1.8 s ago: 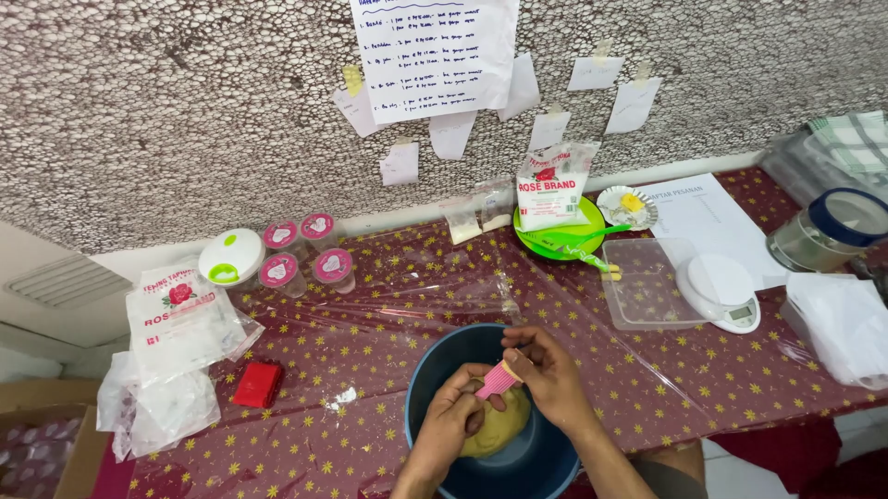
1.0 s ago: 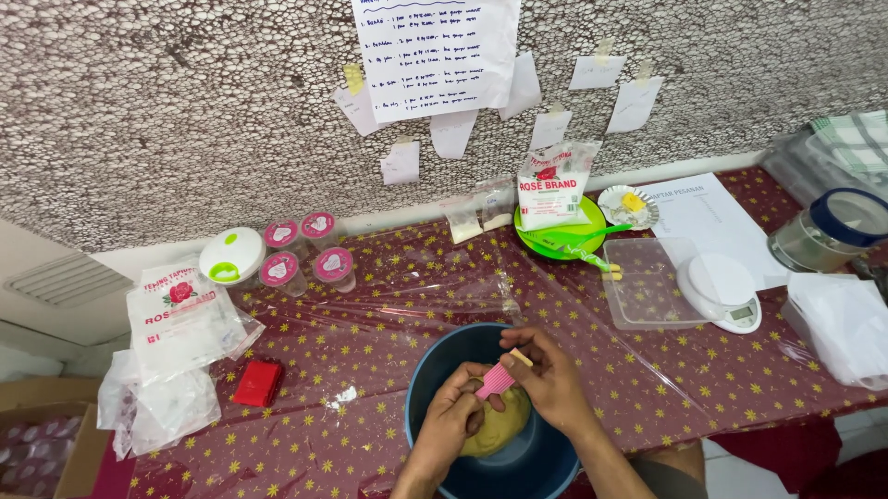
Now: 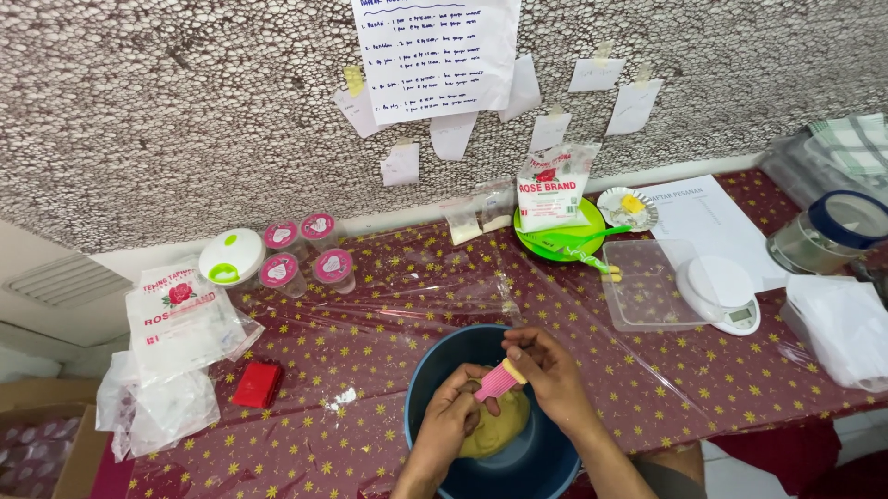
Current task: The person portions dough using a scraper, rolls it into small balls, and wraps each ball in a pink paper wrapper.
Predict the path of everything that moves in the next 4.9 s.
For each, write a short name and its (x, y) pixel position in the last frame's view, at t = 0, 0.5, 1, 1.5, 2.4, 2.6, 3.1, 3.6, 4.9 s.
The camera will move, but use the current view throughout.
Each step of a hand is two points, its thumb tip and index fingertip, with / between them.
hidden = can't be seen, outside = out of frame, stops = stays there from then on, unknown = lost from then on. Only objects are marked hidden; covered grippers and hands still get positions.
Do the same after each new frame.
pink ridged plastic paddle: (495, 381) (494, 380) (494, 379) (489, 371) (491, 368) (490, 367) (485, 359) (461, 352) (459, 358)
small yellow dough piece: (513, 370) (511, 367) (512, 367) (508, 353) (506, 344) (504, 342) (517, 334) (489, 365) (510, 352)
left hand: (476, 397)/(501, 380) (476, 392)/(497, 378) (474, 396)/(498, 377) (474, 393)/(492, 373) (475, 388)/(491, 371) (473, 387)/(490, 370) (470, 385)/(478, 357) (476, 372)/(483, 366) (478, 382)/(480, 367)
right hand: (511, 350)/(505, 338) (509, 353)/(504, 340) (511, 352)/(505, 341) (499, 366)/(509, 343) (512, 357)/(508, 332) (513, 354)/(504, 330) (518, 346)/(520, 318) (497, 363)/(484, 362) (511, 362)/(509, 347)

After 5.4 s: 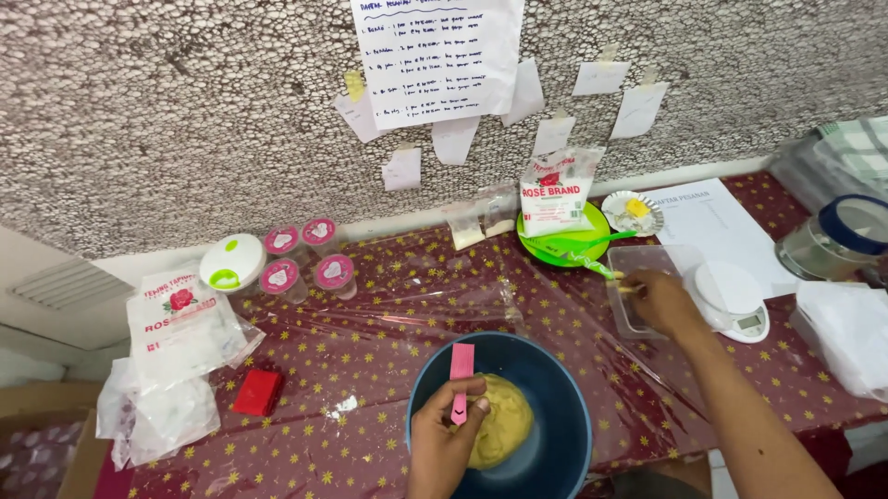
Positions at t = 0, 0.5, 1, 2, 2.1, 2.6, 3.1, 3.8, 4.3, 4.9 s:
pink ridged plastic paddle: (461, 374) (459, 374) (460, 373) (444, 353) (443, 354) (444, 352) (445, 355) stops
left hand: (485, 401)/(485, 389) (482, 401)/(483, 387) (483, 401)/(484, 388) (447, 387)/(449, 351) (446, 387)/(447, 351) (447, 388)/(455, 354) (445, 388)/(446, 347) (443, 384)/(454, 367) (448, 385)/(448, 409) (441, 384)/(450, 397)
right hand: (639, 297)/(624, 282) (618, 292)/(614, 291) (623, 296)/(615, 294) (497, 412)/(479, 399) (494, 428)/(469, 402) (490, 396)/(489, 397) (491, 394)/(492, 387) (489, 387)/(483, 369) (483, 406)/(481, 384) (495, 385)/(480, 376)

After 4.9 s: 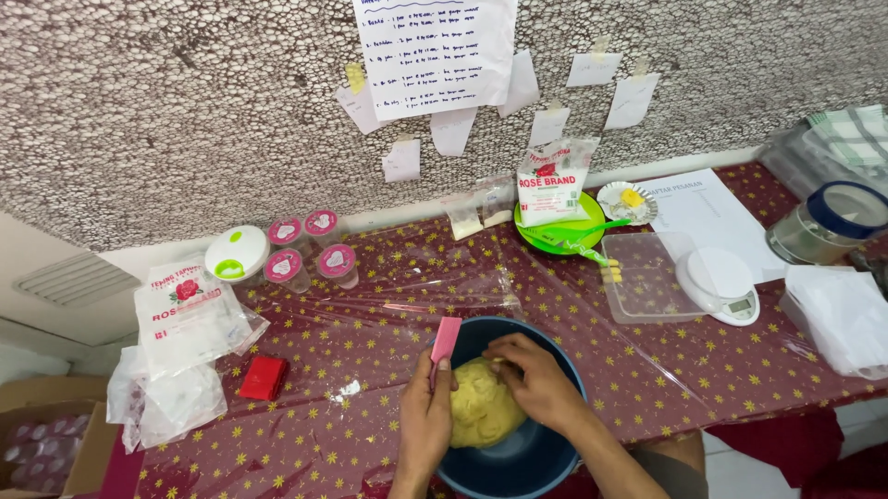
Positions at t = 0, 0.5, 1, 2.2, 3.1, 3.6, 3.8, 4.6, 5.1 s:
pink ridged plastic paddle: (445, 341) (443, 341) (445, 341) (446, 341) (441, 339) (434, 351) (441, 353) (460, 359) (510, 397)
small yellow dough piece: (498, 362) (506, 356) (494, 379) (506, 355) (500, 354) hidden hidden hidden hidden
left hand: (443, 362)/(452, 375) (442, 362)/(454, 371) (441, 362)/(453, 373) (445, 363)/(455, 375) (444, 360)/(456, 368) (451, 351)/(465, 354) (455, 350)/(475, 351) (460, 364)/(498, 349) (438, 403)/(470, 348)
right hand: (495, 364)/(481, 356) (495, 359)/(494, 353) (488, 398)/(483, 377) (499, 352)/(494, 348) (500, 350)/(490, 342) (480, 406)/(466, 396) (483, 411)/(471, 397) (449, 480)/(402, 377) (441, 466)/(400, 361)

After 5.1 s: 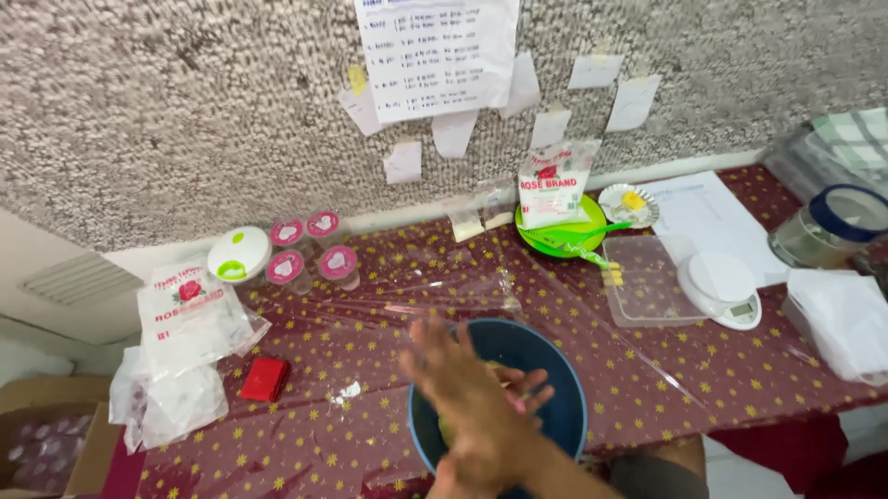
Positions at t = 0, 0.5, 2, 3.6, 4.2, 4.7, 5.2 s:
pink ridged plastic paddle: (511, 399) hidden (470, 371) hidden hidden (459, 378) (450, 366)
left hand: (439, 405)/(471, 351) (482, 379)/(504, 367) (444, 381)/(491, 356) (434, 463)/(419, 357) (441, 384)/(493, 369) (452, 400)/(458, 382) (445, 433)/(453, 356)
right hand: (441, 469)/(401, 364) (449, 488)/(403, 377) (440, 474)/(407, 388) unknown

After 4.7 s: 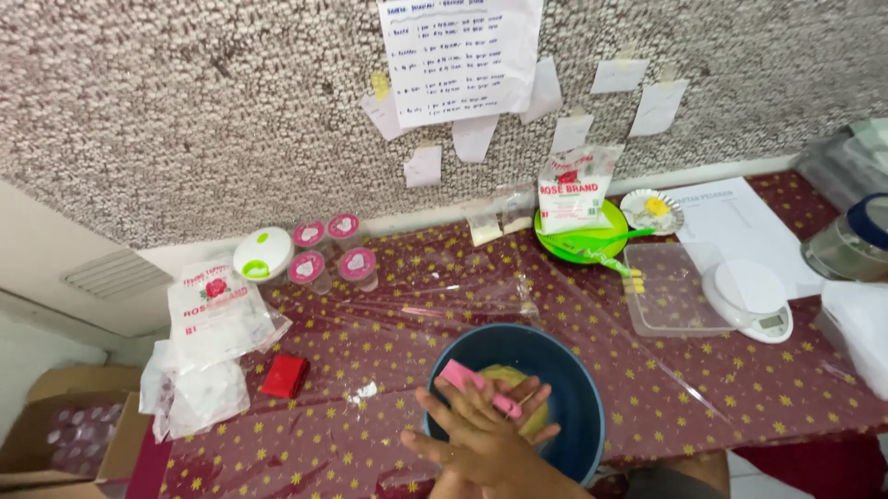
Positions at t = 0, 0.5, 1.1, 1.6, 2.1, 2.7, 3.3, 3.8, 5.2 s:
pink ridged plastic paddle: (473, 384) (465, 372) (454, 354) (493, 365) (501, 365) (506, 365) (502, 367) (493, 389) (507, 388)
left hand: (466, 405)/(472, 388) (458, 441)/(468, 364) (474, 358)/(491, 352) (487, 385)/(502, 380) (490, 382)/(509, 375) (499, 389)/(513, 372) (495, 386)/(506, 375) (498, 389)/(509, 390) (496, 390)/(508, 390)
right hand: (495, 474)/(459, 421) (468, 424)/(435, 385) (495, 407)/(492, 383) (504, 385)/(500, 366) (502, 385)/(496, 374) (505, 388)/(499, 378) (506, 391)/(494, 368) (509, 395)/(486, 382) (501, 402)/(492, 373)

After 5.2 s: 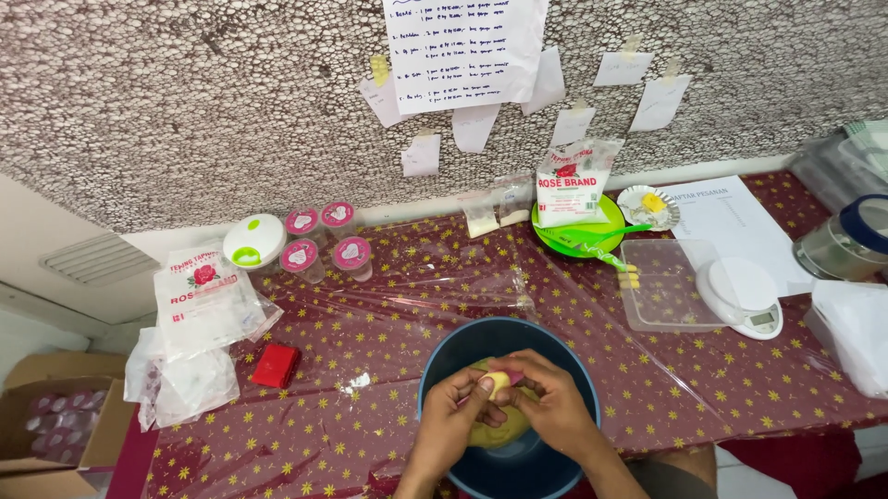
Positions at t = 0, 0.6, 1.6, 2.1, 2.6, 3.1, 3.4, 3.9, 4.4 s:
left hand: (492, 381)/(503, 381) (495, 381)/(493, 382) (491, 382)/(494, 379) (502, 390)/(501, 384) (500, 391)/(497, 375) (490, 381)/(493, 376) (490, 381)/(490, 359) (498, 388)/(495, 364) (500, 390)/(501, 369)
right hand: (496, 393)/(488, 365) (497, 392)/(489, 369) (498, 389)/(493, 358) (496, 385)/(501, 376) (502, 385)/(498, 364) (494, 397)/(492, 360) (506, 382)/(493, 350) (507, 376)/(498, 357) (508, 372)/(497, 363)

